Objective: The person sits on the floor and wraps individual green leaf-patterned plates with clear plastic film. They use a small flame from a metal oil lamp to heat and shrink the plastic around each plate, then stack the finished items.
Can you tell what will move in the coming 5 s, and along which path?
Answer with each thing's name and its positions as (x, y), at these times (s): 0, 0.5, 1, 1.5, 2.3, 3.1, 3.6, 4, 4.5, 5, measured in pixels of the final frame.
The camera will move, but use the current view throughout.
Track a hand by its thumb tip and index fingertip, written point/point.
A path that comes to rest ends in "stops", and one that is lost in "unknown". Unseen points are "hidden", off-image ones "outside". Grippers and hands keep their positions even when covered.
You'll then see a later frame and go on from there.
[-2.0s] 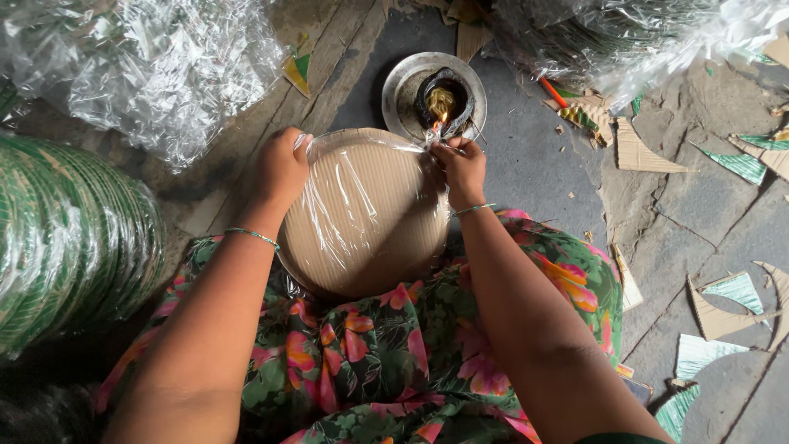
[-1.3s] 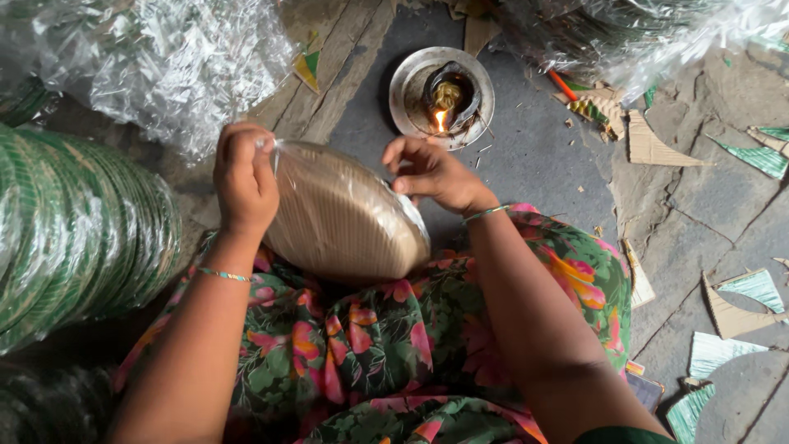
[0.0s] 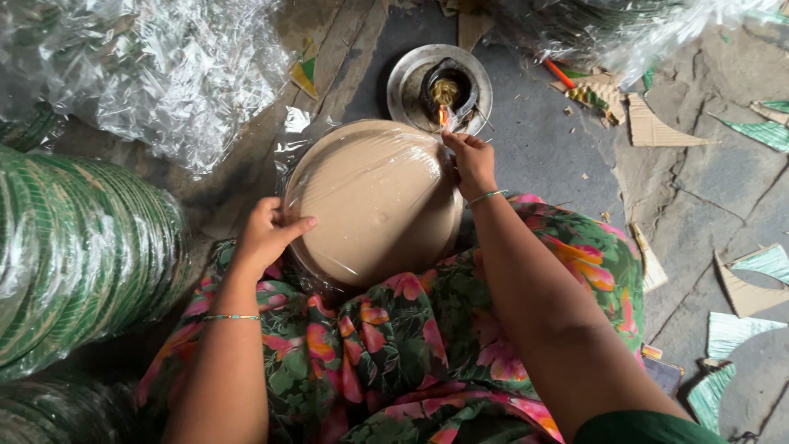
plastic-wrapped bundle of green leaf-patterned plates: (372, 203) (336, 198) (322, 207) (316, 178) (332, 258) (369, 203) (366, 199) (333, 220) (362, 214) (368, 192)
left hand: (314, 221)/(288, 202) (274, 199)/(258, 198) (276, 228)/(235, 179) (277, 243)/(238, 195) (89, 179)/(99, 179) (286, 162)/(282, 170) (277, 157)/(273, 162) (295, 165)/(302, 164) (282, 144)/(279, 156) (309, 181)/(296, 186)
right hand: (438, 121)/(441, 131) (419, 140)/(418, 141) (399, 170)/(403, 163) (392, 205)/(393, 198) (480, 67)/(463, 56) (432, 130)/(431, 127) (431, 132)/(444, 123) (389, 185)/(380, 166) (400, 135)/(402, 136) (432, 129)/(434, 131)

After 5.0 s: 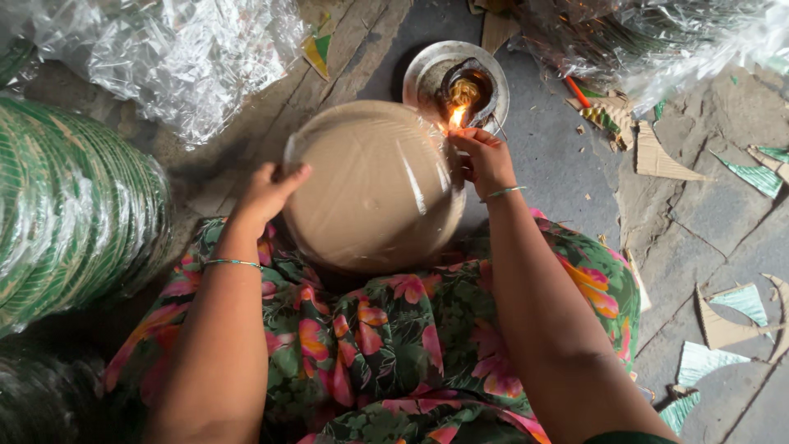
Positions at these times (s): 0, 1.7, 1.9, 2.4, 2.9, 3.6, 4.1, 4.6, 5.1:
thin wooden matchstick: hidden (499, 122) (500, 124) (493, 97) (497, 114) (481, 125) (483, 115) (481, 120) (494, 113)
right hand: (448, 131)/(450, 133) (490, 128)/(506, 113) (498, 125)/(501, 111) (512, 101)/(515, 94) (512, 118)/(515, 106) (504, 125)/(508, 115) (498, 119)/(501, 109) (492, 117)/(494, 110) (515, 113)/(518, 106)

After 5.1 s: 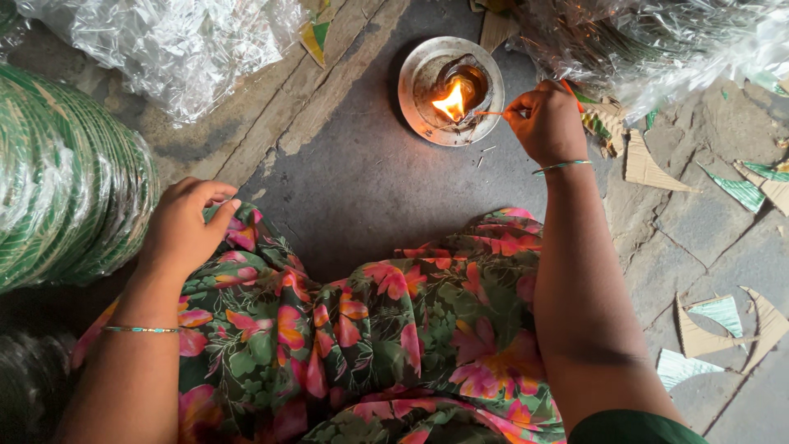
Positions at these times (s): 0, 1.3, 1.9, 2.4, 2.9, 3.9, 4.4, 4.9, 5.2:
thin wooden matchstick: (488, 113) (484, 122) (488, 116) (499, 116) (508, 92) (481, 114) (484, 125) (477, 133) (475, 122)
left hand: (234, 204)/(231, 192) (249, 220)/(242, 206) (250, 224)/(245, 209) (251, 229)/(246, 213) (255, 234)/(250, 219) (255, 240)/(248, 223) stops
right hand: (508, 115)/(512, 108) (505, 126)/(511, 114) (508, 122)/(515, 114) (520, 120)/(524, 115) (521, 99)/(526, 96) (502, 117)/(506, 111) (501, 128)/(502, 121) (497, 131)/(499, 124) (491, 123)/(494, 117)

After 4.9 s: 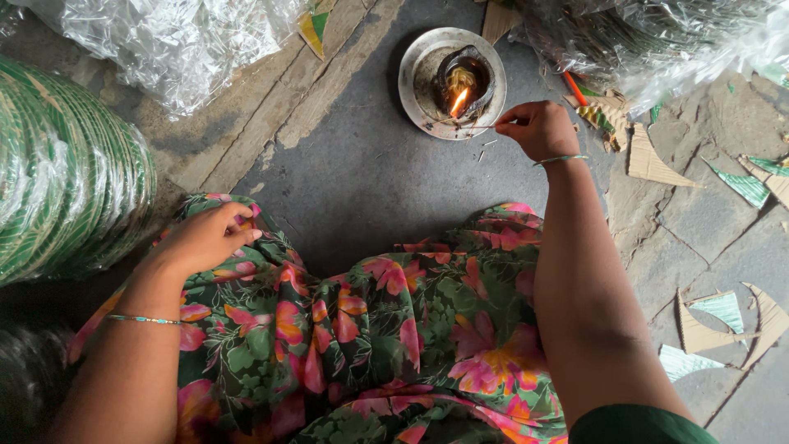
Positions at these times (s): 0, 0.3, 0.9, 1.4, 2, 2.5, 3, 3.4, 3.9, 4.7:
thin wooden matchstick: (478, 127) (477, 116) (482, 117) (486, 116) (485, 117) (498, 111) (484, 101) (489, 101) (483, 107) (490, 108)
right hand: (499, 125)/(501, 119) (493, 117)/(496, 111) (503, 119)/(506, 111) (506, 120)/(509, 112) (502, 120)/(507, 111) (520, 112)/(524, 107) (500, 100)/(500, 95) (507, 105)/(509, 99) (500, 110)/(502, 105) (507, 110)/(508, 102)

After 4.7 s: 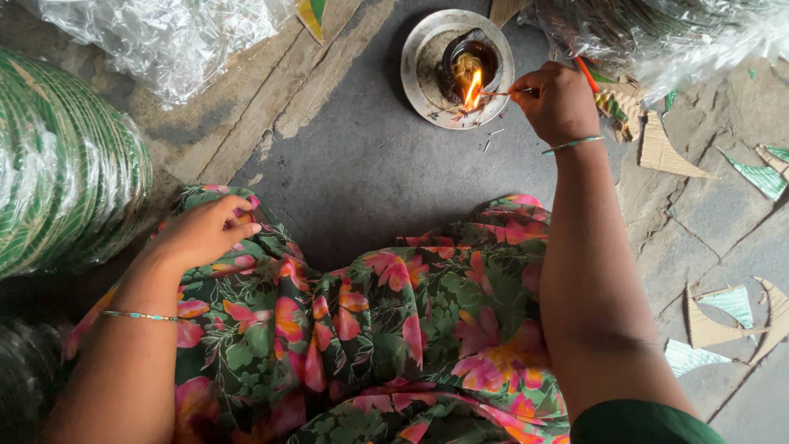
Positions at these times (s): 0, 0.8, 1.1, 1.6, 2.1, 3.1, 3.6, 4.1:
thin wooden matchstick: (497, 94) (510, 95) (519, 115) (521, 113) (497, 111) hidden hidden hidden
left hand: (256, 230)/(246, 210) (255, 230)/(246, 210) (257, 229)/(246, 210) (256, 229)/(246, 209) (255, 230)/(246, 209) outside unknown
right hand: (514, 96)/(516, 88) (532, 99)/(537, 91) (538, 115)/(544, 109) (538, 112)/(542, 107) (512, 115)/(515, 112) (539, 72)/(542, 53) (515, 97)/(504, 76) (455, 56)/outside

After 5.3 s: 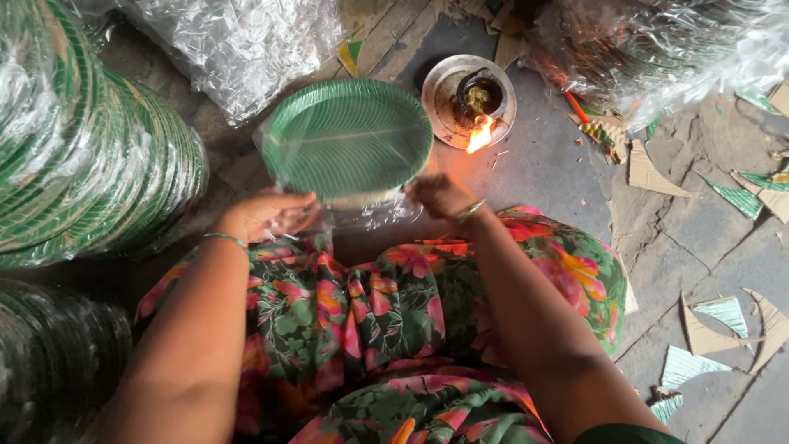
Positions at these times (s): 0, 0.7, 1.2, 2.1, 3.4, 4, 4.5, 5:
plastic-wrapped bundle of green leaf-patterned plates: (346, 142) (362, 7) (380, 186) (364, 191) (353, 182) (342, 144) (351, 145) (358, 173)
left hand: (317, 193)/(319, 205) (238, 16)/(243, 36) (331, 107)/(325, 103) (320, 120)/(313, 119) (302, 167)/(277, 126) (285, 191)/(256, 152) (299, 190)/(245, 125) (262, 196)/(256, 193)
right hand: (409, 191)/(403, 196) (430, 73)/(418, 95) (437, 122)/(447, 133) (388, 147)/(385, 147) (428, 170)/(433, 164) (394, 190)/(400, 195) (416, 197)/(416, 199) (466, 223)/(473, 208)

